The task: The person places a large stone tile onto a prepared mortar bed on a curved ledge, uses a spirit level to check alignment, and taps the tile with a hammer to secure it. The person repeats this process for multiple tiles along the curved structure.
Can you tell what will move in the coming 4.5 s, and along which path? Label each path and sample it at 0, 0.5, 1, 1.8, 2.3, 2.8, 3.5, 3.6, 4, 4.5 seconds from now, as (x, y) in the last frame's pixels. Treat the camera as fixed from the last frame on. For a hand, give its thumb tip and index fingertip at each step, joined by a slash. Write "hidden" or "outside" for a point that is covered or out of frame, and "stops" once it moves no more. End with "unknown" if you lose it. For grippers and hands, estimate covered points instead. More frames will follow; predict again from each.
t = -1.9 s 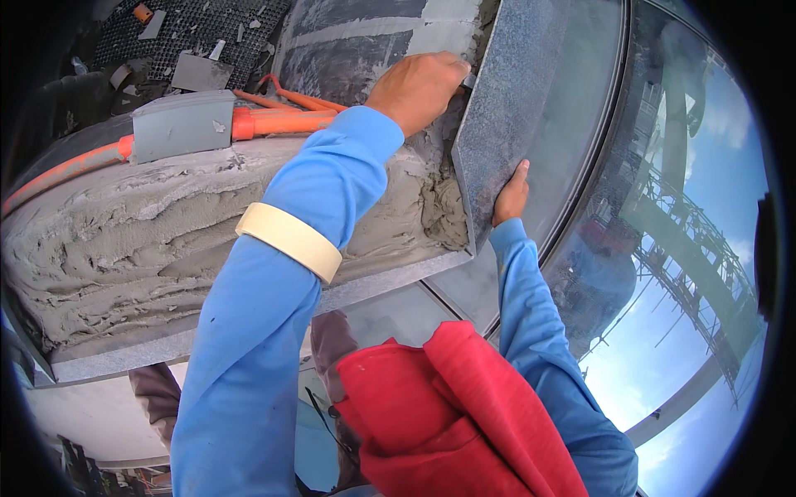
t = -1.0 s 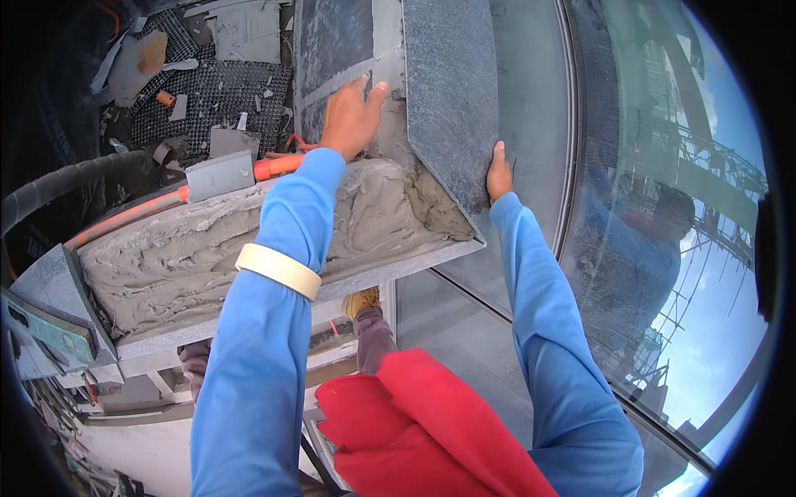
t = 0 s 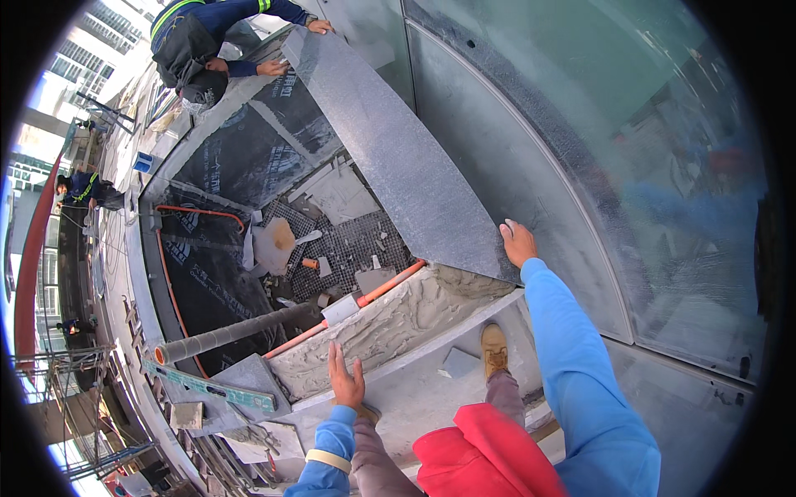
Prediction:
long grey granite tile: (392, 149) (395, 143) (406, 118) (417, 122) (403, 136) (417, 144) stops
left hand: (357, 361)/(338, 344) (349, 377)/(326, 371) (366, 376)/(345, 365) (359, 384)/(354, 376) (357, 377)/(345, 372) (357, 374)/(345, 372) (354, 379)/(351, 380) stops
right hand: (502, 225)/(505, 217) (508, 247)/(507, 236) (527, 238)/(531, 232) (540, 217)/(542, 210) (528, 218)/(525, 210) (530, 216)/(533, 209) (533, 223)/(536, 221) stops

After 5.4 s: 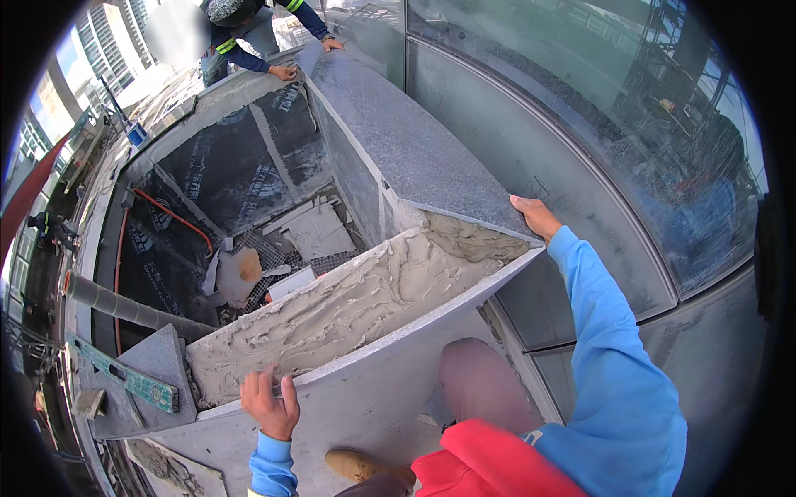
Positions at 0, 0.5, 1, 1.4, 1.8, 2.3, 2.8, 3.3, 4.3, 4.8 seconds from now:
long grey granite tile: (400, 137) (399, 148) (399, 146) (405, 145) (405, 142) (403, 138) (382, 128) stops
green spirit level: (122, 375) (122, 375) (122, 375) (122, 375) (122, 375) (122, 375) (122, 375) (122, 375) (120, 377) (159, 375)
left hand: (286, 376)/(275, 365) (304, 346)/(283, 324) (291, 346)/(276, 329) (285, 346)/(271, 333) (287, 347)/(272, 334) (296, 347)/(283, 331) (301, 348)/(288, 331) (311, 345)/(292, 331) (151, 368)/(143, 387) (219, 349)/(225, 348)
right hand: (511, 197)/(505, 199) (500, 198)/(488, 190) (497, 204)/(484, 193) (499, 204)/(486, 189) (502, 207)/(486, 192) (505, 207)/(489, 194) (432, 102)/(429, 90) (454, 174)/(456, 156) (463, 164)/(460, 147) (460, 163)/(459, 144)

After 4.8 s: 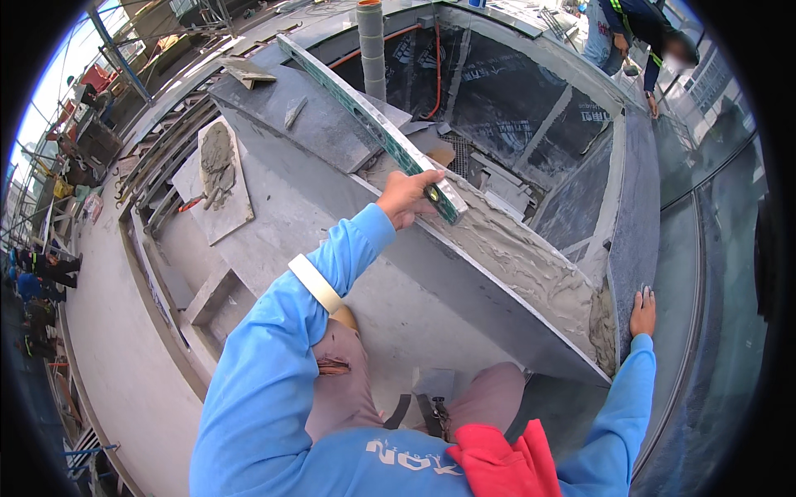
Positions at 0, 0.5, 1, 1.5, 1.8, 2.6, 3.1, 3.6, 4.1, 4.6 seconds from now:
green spirit level: (379, 124) (405, 145) (452, 166) (481, 165) (481, 160) (494, 165) (487, 155) (487, 156) (474, 158) (479, 162)
left hand: (439, 171)/(433, 175) (504, 229)/(499, 233) (430, 175)/(447, 141) (472, 174)/(483, 142) (479, 175)/(484, 142) (380, 113)/(386, 87) (382, 111)/(401, 88) (379, 108)/(399, 91) (364, 106)/(389, 88) (362, 105)/(387, 87)
right hand: (639, 292)/(649, 283) (503, 274)/(506, 239) (570, 301)/(570, 264) (605, 282)/(615, 246) (609, 273)/(616, 245) (618, 273)/(627, 254) (639, 318)/(648, 307) (638, 319)/(647, 308) (637, 258)/(645, 244) (634, 240)/(641, 224)

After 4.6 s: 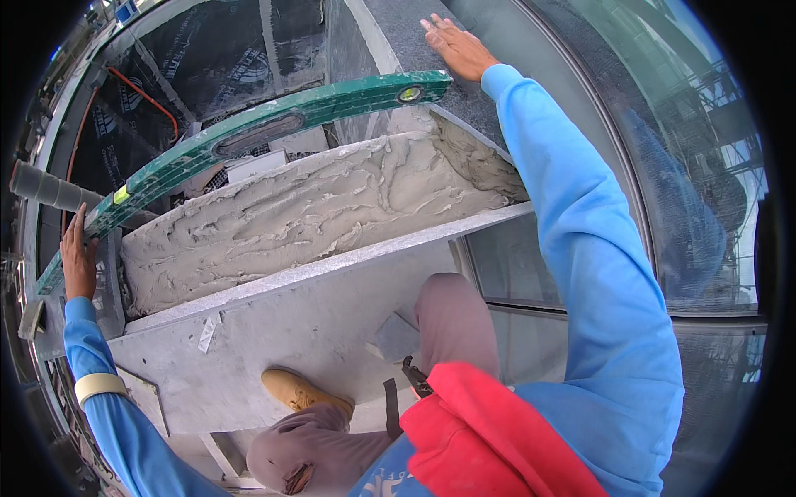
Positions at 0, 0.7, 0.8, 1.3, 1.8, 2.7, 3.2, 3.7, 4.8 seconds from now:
green spirit level: (211, 145) (208, 147) (208, 148) (214, 143) (202, 143) (203, 138) (204, 139) (210, 142) (169, 171)
left hand: (87, 242)/(81, 207) (87, 241)/(82, 205) (86, 239)/(82, 205) (88, 240)/(84, 204) (85, 236)/(81, 204) (83, 234)/(80, 205) (84, 235)/(80, 206) (91, 235)/(84, 202) (99, 230)/(89, 194)
right hand: (428, 46)/(423, 24) (429, 39)/(424, 23) (427, 53)/(425, 32) (542, 40)/(481, 30) (413, 249)/(431, 173) (476, 287)/(460, 229) (493, 293)/(474, 227) (484, 127)/(485, 85) (447, 83)/(421, 48)

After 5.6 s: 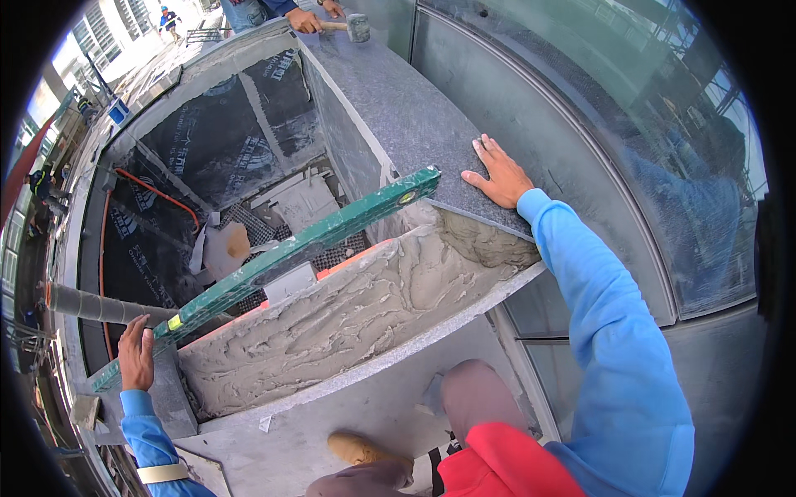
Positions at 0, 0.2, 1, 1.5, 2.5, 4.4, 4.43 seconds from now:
long grey granite tile: (400, 112) (400, 112) (400, 112) (397, 100) (394, 104) (416, 136) (417, 136)
green spirit level: (261, 271) (265, 279) (288, 260) (262, 250) stops
left hand: (148, 331)/(145, 320) (174, 348)/(164, 324) (257, 271)/(245, 263) (375, 157)/(345, 161) (392, 145)/(359, 153) (404, 193)/(403, 195) (405, 192)/(404, 194)
right hand: (464, 174)/(479, 141) (465, 182)/(482, 145) (463, 187)/(483, 156) (463, 183)/(480, 162) (438, 97)/(448, 114) stops

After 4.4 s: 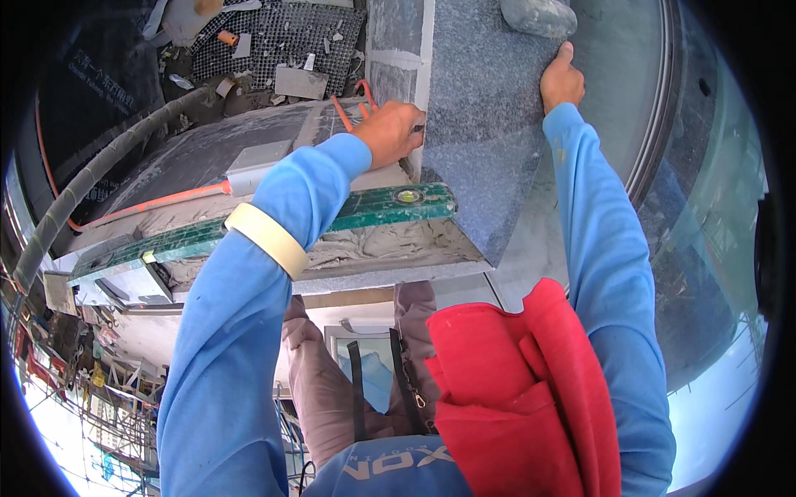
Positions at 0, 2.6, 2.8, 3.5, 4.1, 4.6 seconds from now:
long grey granite tile: (488, 81) hidden (553, 122) (468, 87) (468, 40) (489, 49)
green spirit level: (243, 234) (233, 325) (237, 309) (235, 224) stops
rubber mallet with wooden handle: (535, 12) (535, 12) (535, 12) (535, 12) (535, 12) outside
left hand: (421, 138)/(420, 129) (101, 275)/(111, 268) (101, 276)/(112, 265) (135, 201)/(111, 198) (439, 113)/(399, 100) (452, 111)/(405, 97)

